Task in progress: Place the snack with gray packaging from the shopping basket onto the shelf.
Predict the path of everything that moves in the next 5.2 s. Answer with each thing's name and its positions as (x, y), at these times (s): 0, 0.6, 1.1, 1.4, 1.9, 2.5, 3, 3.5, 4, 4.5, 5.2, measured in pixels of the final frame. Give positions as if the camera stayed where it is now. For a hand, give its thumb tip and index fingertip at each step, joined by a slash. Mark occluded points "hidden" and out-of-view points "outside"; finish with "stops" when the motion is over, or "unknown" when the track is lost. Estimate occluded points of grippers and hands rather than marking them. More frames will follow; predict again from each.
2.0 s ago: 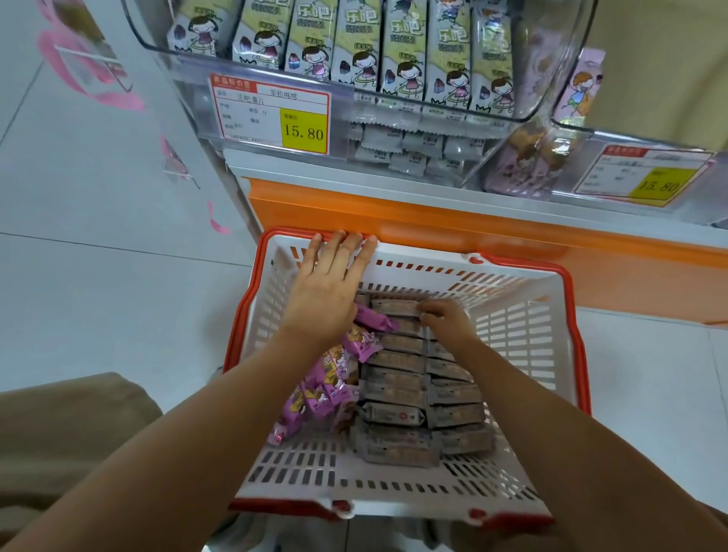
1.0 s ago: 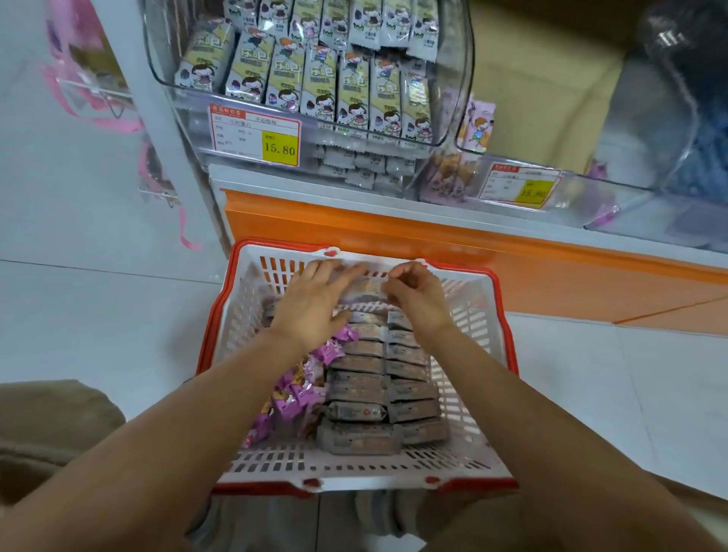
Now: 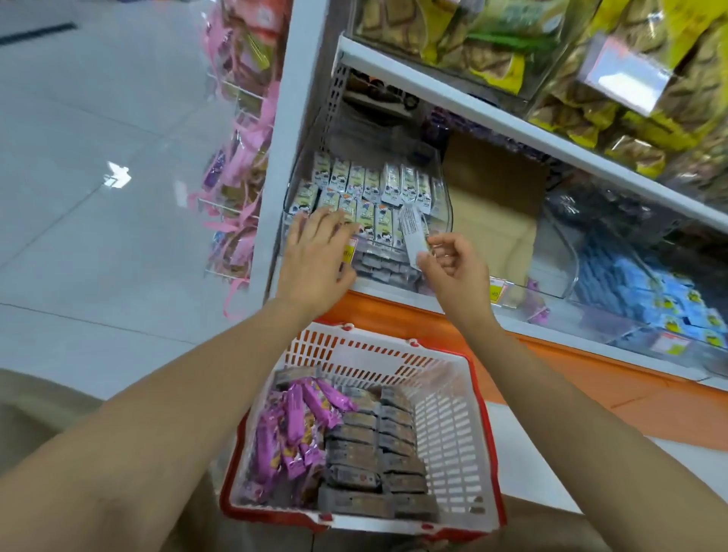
gray snack packet: (413, 234) (373, 170) (373, 176) (379, 181) stops
gray snack packet: hidden hidden hidden hidden (363, 394) (363, 394) (366, 392) (385, 355) (371, 296) (373, 191) (358, 176)
left hand: (348, 263)/(353, 225) (311, 258)/(329, 224) (311, 262)/(329, 226) (319, 278)/(338, 225) (334, 358)/(348, 319) (317, 366)/(329, 325) (329, 357)/(337, 318) (384, 363)/(384, 348) (373, 299)/(373, 299) (315, 259)/(325, 214) (309, 252)/(327, 221)
right hand: (421, 253)/(427, 243) (371, 169)/(381, 167) (369, 180)/(376, 174) (375, 233)/(371, 237) (386, 384)/(385, 379) (361, 415)/(359, 412) (385, 398)/(382, 398) (405, 352)/(405, 336) (376, 323)/(386, 315) (381, 206)/(385, 200) (350, 165)/(360, 168)

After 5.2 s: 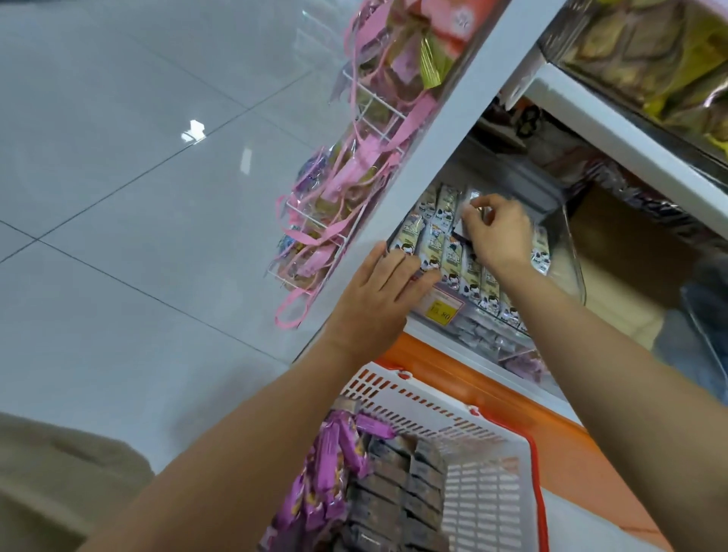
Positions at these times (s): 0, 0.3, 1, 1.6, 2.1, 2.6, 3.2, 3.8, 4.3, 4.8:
gray snack packet: hidden hidden (393, 454) (393, 454) (396, 457) (441, 434) (475, 359) (467, 209) (452, 198) (448, 203)
left hand: (398, 298)/(429, 267) (392, 317)/(427, 269) (403, 412)/(430, 377) (379, 405)/(407, 362) (381, 403)/(410, 362) (436, 443)/(441, 417) (459, 361)/(465, 352) (381, 309)/(432, 266) (391, 299)/(436, 266) (390, 322)/(437, 266)
right hand: (464, 201)/(471, 204) (486, 232)/(482, 219) (448, 449)/(442, 439) (393, 490)/(390, 475) (407, 480)/(404, 475) (460, 436)/(471, 421) (491, 398)/(499, 380) (478, 214)/(477, 203) (451, 199)/(456, 197) (482, 272)/(470, 257)

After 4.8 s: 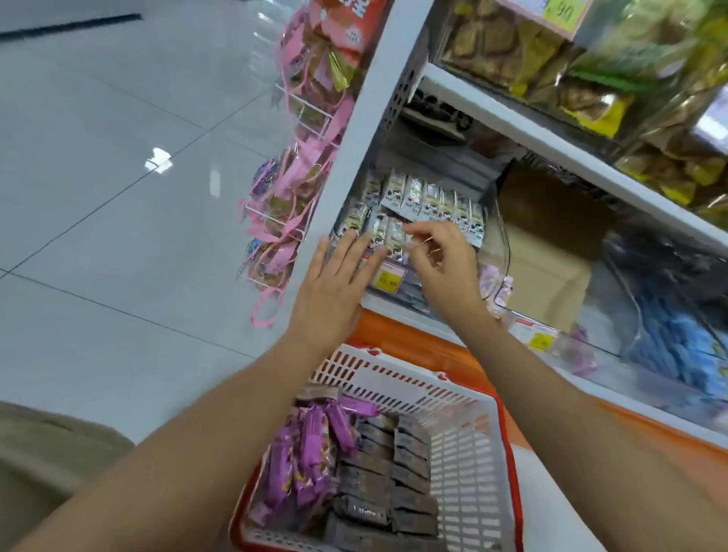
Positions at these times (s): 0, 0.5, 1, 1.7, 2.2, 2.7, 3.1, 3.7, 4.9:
gray snack packet: hidden (387, 446) (387, 446) (388, 437) (431, 401) (434, 336) (410, 221) (374, 183) (374, 181)
left hand: (347, 297)/(379, 242) (369, 382)/(394, 347) (346, 392)/(375, 349) (347, 392)/(373, 349) (417, 408)/(421, 398) (425, 325)/(428, 326) (342, 290)/(368, 236) (332, 278)/(367, 239) (373, 383)/(390, 340)
right hand: (414, 240)/(403, 229) (411, 412)/(403, 400) (382, 477)/(377, 471) (392, 454)/(389, 453) (437, 401)/(441, 384) (433, 356)/(441, 340) (423, 232)/(422, 222) (374, 183)/(366, 196) (421, 442)/(418, 422)

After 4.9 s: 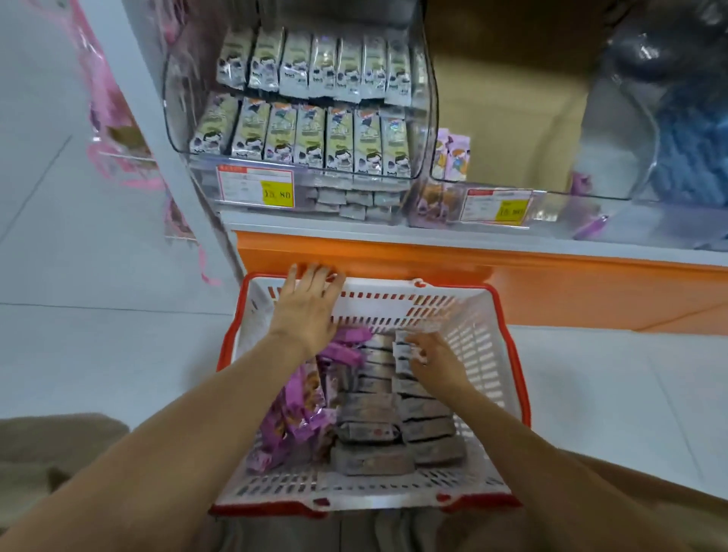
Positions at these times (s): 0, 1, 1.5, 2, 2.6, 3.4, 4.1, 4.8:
gray snack packet: (407, 351) (417, 352) (415, 333) (393, 325) (347, 304) (389, 135) (402, 135) (402, 135)
left hand: (336, 315)/(343, 262) (334, 319)/(344, 271) (336, 321)/(343, 271) (381, 318)/(389, 326) (358, 288)/(352, 281) (309, 236)/(307, 149) (311, 273)/(322, 204) (324, 326)/(333, 277)
right hand: (412, 357)/(407, 337) (426, 352)/(427, 344) (432, 331)/(434, 322) (414, 290)/(408, 290) (366, 320)/(367, 304) (382, 135)/(404, 136) (389, 218)/(380, 189) (400, 383)/(401, 370)

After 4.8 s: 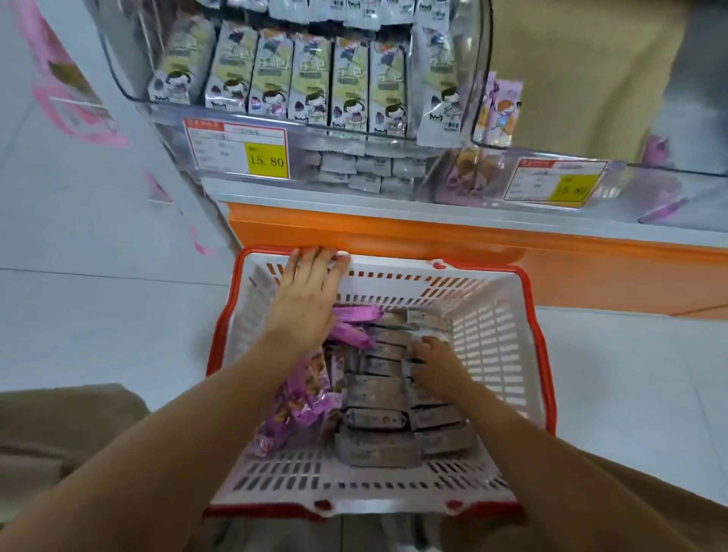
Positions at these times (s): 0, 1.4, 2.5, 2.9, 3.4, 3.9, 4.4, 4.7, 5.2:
gray snack packet: (427, 345) (371, 293) (394, 71) (397, 77) stops
gray snack packet: (429, 321) (429, 321) (429, 321) (429, 321) (429, 321) (421, 322) (423, 331) (397, 311) (361, 295)
left hand: (329, 309)/(340, 254) (359, 301)/(369, 276) (285, 226)/(284, 110) (328, 296)/(338, 247) (335, 309)/(339, 255) (329, 299)/(336, 258) (334, 306)/(339, 256) (366, 316)/(370, 282) (351, 312)/(354, 294)
right hand: (411, 369)/(412, 353) (403, 333)/(409, 318) (363, 91)/(397, 50) (417, 268)/(409, 249) (418, 346)/(420, 322) (409, 348)/(410, 324) (410, 340)/(415, 326) (414, 313)/(409, 300) (393, 317)/(412, 289)

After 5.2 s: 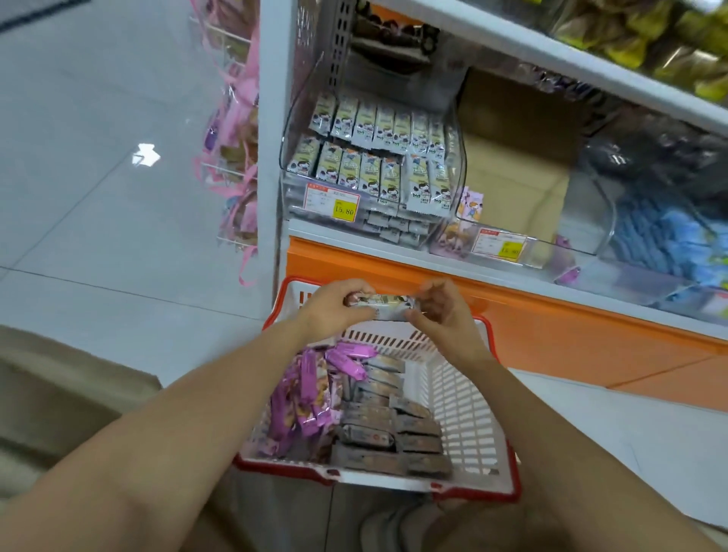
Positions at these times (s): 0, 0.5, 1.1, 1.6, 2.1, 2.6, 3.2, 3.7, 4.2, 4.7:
gray snack packet: (381, 304) (400, 190) (392, 173) (396, 178) stops
gray snack packet: (411, 407) (411, 407) (411, 407) (411, 407) (411, 407) (403, 391) (393, 323) (381, 290) (381, 148) (370, 163)
left hand: (375, 312)/(377, 301) (333, 239)/(338, 179) (325, 239)/(334, 175) (354, 298)/(364, 269) (343, 330)/(355, 285) (344, 324)/(351, 287) (377, 338)/(380, 304) (369, 289)/(375, 263) (324, 242)/(336, 180) (313, 243)/(335, 190)
right hand: (404, 313)/(417, 296) (418, 212)/(421, 198) (385, 178)/(398, 181) (409, 301)/(406, 297) (398, 404)/(396, 400) (398, 405)/(392, 395) (405, 331)/(419, 319) (395, 302)/(400, 291) (396, 156)/(399, 149) (362, 172)/(374, 166)

